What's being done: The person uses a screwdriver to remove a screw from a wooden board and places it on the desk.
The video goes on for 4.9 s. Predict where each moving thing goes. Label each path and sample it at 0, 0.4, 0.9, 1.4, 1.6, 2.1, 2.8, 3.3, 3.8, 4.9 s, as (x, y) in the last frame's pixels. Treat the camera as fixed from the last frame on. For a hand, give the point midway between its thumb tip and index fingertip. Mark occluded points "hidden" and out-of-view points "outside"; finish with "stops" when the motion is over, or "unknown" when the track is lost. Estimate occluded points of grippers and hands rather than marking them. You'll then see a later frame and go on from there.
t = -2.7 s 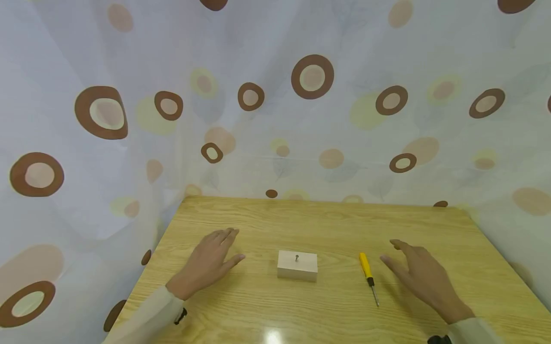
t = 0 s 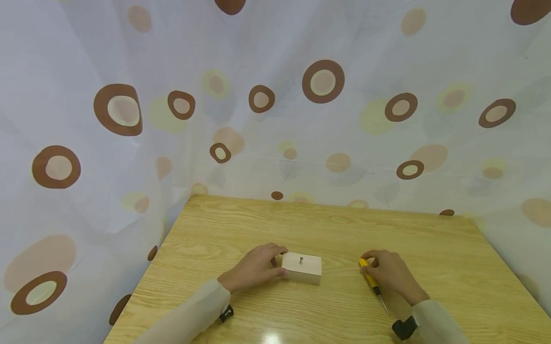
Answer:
yellow-handled screwdriver: (373, 284) (374, 279) (368, 268) (361, 263) (357, 260) (348, 253) (331, 245) (318, 243) (310, 240) (307, 243)
right hand: (363, 260) (363, 255) (359, 244) (353, 238) (350, 236) (347, 232) (332, 224) (321, 223) (316, 220) (310, 227)

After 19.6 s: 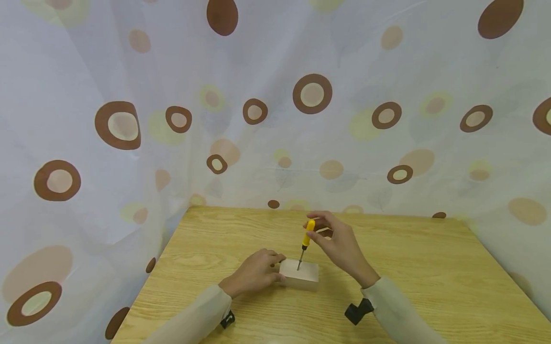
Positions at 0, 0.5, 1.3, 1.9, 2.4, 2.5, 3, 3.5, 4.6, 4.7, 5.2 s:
yellow-handled screwdriver: (307, 241) (307, 241) (309, 239) (319, 239) (334, 248) (337, 249) (349, 259) (362, 270) (371, 289) stops
left hand: (292, 264) (292, 264) (293, 264) (293, 265) (292, 264) (292, 264) (292, 264) (293, 264) (292, 265) (293, 265) (306, 254)
right hand: (311, 223) (311, 223) (313, 222) (323, 220) (335, 224) (338, 225) (349, 234) (360, 243) (367, 260) stops

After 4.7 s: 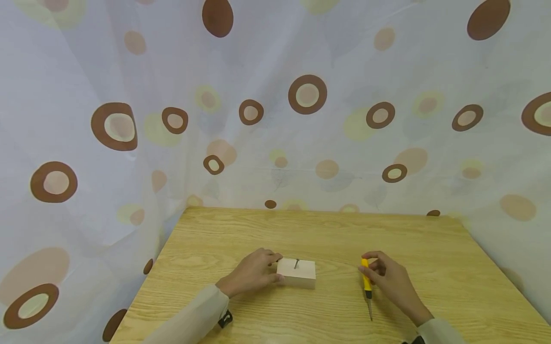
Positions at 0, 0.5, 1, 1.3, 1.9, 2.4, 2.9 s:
small metal screw: (296, 264) (296, 264) (296, 265) (296, 265) (293, 264) (271, 265) (251, 273)
left hand: (290, 264) (303, 253) (307, 259) (307, 259) (302, 254) (282, 254) (262, 262)

